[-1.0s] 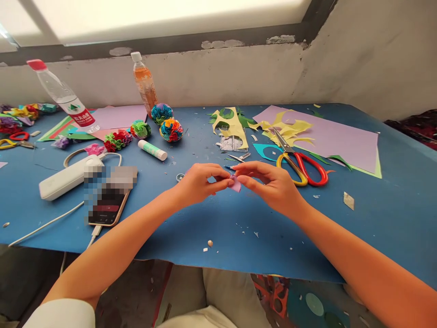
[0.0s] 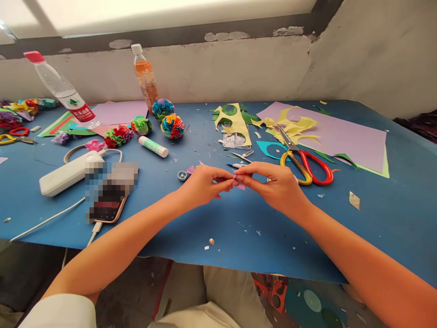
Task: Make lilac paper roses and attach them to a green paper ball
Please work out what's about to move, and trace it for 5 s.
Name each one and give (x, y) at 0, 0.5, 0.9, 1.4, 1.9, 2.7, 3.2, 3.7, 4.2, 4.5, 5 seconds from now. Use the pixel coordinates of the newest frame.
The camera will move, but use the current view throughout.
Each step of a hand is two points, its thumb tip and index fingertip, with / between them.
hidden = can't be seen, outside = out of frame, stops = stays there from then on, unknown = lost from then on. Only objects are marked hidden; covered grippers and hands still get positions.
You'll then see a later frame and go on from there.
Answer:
lilac paper rose: (239, 182) (239, 182) (237, 180) (237, 174) (237, 176) (239, 177) (242, 178) (243, 177) (245, 174) (243, 168) (243, 176)
small folded lilac paper petal piece: (191, 169) (191, 169) (191, 169) (194, 171) (219, 176) (230, 175) hidden hidden hidden hidden hidden
left hand: (237, 181)/(238, 186) (237, 178)/(238, 183) (232, 175)/(234, 183) (199, 175)/(187, 173) (225, 181)/(225, 181) (233, 181)/(230, 177) (240, 181)/(238, 179) (240, 181)/(251, 170) (242, 174)/(234, 160) (242, 167)/(230, 156) (243, 187)/(241, 178)
right hand: (238, 175)/(234, 176) (240, 173)/(234, 176) (235, 171)/(235, 174) (237, 171)/(236, 172) (237, 171)/(235, 173) (241, 172)/(240, 176) (244, 175)/(241, 177) (244, 175)/(244, 177) (245, 173)/(244, 175) (246, 172)/(246, 175) (247, 176)/(242, 174)

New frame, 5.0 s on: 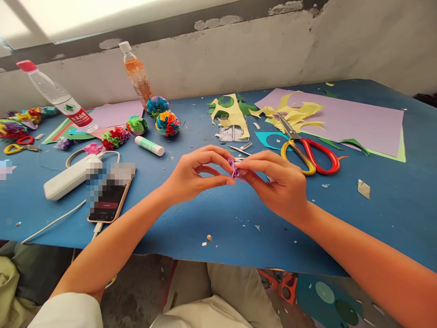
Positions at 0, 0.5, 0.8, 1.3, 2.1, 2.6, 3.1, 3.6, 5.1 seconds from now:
lilac paper rose: (234, 169) (237, 173) (234, 178) (230, 175) (233, 180) (235, 177) (236, 177) (229, 170) (234, 187)
left hand: (234, 181)/(232, 172) (235, 178)/(225, 163) (231, 174)/(241, 166) (228, 170)/(225, 165) (230, 175)/(228, 178) (237, 173)/(232, 173) (233, 169)/(236, 173) (225, 166)/(231, 171) (239, 188)/(229, 184)
right hand: (239, 170)/(233, 168) (239, 164)/(234, 164) (236, 163)/(232, 163) (229, 166)/(228, 167) (231, 170)/(226, 172) (234, 166)/(227, 168) (234, 166)/(227, 166) (229, 169)/(226, 163) (232, 170)/(224, 172)

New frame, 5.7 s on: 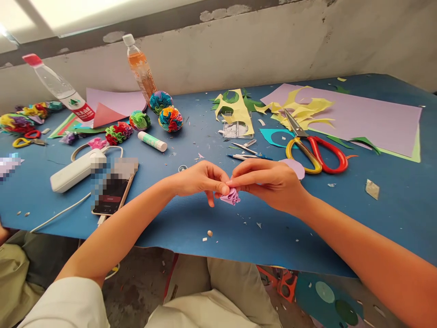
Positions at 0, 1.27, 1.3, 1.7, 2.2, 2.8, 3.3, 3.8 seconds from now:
lilac paper rose: (231, 196) (236, 168) (236, 168) (233, 165) (234, 165) (233, 164) (233, 165) (227, 180)
left hand: (238, 194)/(228, 195) (236, 171)/(241, 167) (236, 171)/(241, 167) (233, 165)/(233, 163) (231, 164)/(239, 164) (230, 163)/(235, 160) (232, 166)/(238, 163) (235, 183)/(227, 179)
right hand: (236, 184)/(225, 192) (245, 164)/(235, 171) (245, 164)/(235, 171) (239, 163)/(232, 165) (239, 164)/(233, 164) (240, 166)/(235, 161) (237, 167)/(234, 168) (236, 182)/(233, 182)

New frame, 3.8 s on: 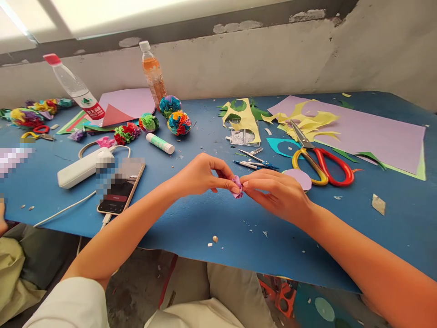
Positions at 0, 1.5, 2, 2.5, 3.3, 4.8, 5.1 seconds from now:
lilac paper rose: (237, 187) (243, 178) (244, 185) (241, 202) (244, 182) (259, 193) (246, 178)
left hand: (246, 191)/(236, 186) (251, 180)/(247, 180) (249, 175)/(242, 175) (243, 200)/(238, 199) (240, 176)/(246, 182) (260, 189)/(254, 199) (241, 176)/(245, 185)
right hand: (245, 189)/(244, 190) (250, 180)/(243, 185) (253, 184)/(250, 190) (254, 194)/(247, 203) (242, 174)/(239, 171) (254, 175)/(247, 175) (245, 173)/(245, 179)

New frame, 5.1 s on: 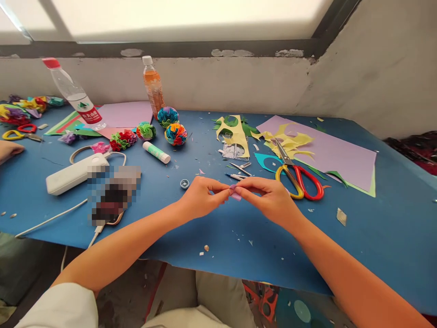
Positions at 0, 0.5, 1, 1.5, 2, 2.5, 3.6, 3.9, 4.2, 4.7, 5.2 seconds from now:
lilac paper rose: (236, 192) (233, 193) (232, 200) (233, 217) (237, 199) (235, 205) (234, 193) (233, 190) (234, 189) (234, 191) (234, 196)
left hand: (231, 190)/(234, 197) (226, 192)/(234, 194) (240, 204)/(226, 202) (237, 220)/(228, 215) (238, 213)/(229, 199) (235, 210)/(229, 198) (239, 209)/(229, 198) (236, 200)/(228, 194) (236, 200)/(227, 193) (234, 192)/(225, 184) (233, 194)/(232, 187)
right hand: (235, 188)/(234, 193) (236, 190)/(231, 194) (235, 193)/(226, 197) (235, 206)/(226, 207) (242, 190)/(234, 193) (242, 193)/(236, 199) (240, 189)/(234, 191) (238, 189)/(234, 190) (239, 188)/(234, 189) (241, 188)/(234, 189) (243, 190)/(233, 193)

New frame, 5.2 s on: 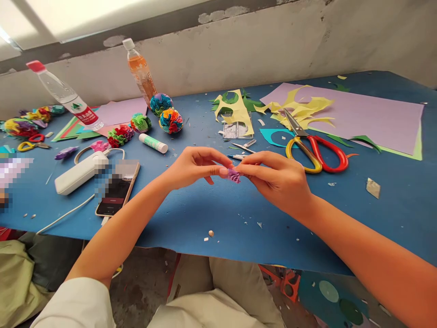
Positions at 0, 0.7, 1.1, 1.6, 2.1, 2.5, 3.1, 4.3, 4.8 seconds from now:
left hand: (232, 173)/(231, 166) (229, 169)/(225, 167) (233, 169)/(230, 171) (234, 170)/(231, 171) (231, 174)/(233, 172) (232, 174)/(237, 173) (230, 171)/(233, 174) stops
right hand: (244, 168)/(232, 172) (231, 170)/(226, 172) (232, 166)/(232, 172) (235, 167)/(233, 167) (235, 170)/(232, 175) (234, 172)/(231, 175) (233, 170)/(231, 173) (235, 168)/(231, 172) (238, 163)/(232, 163)

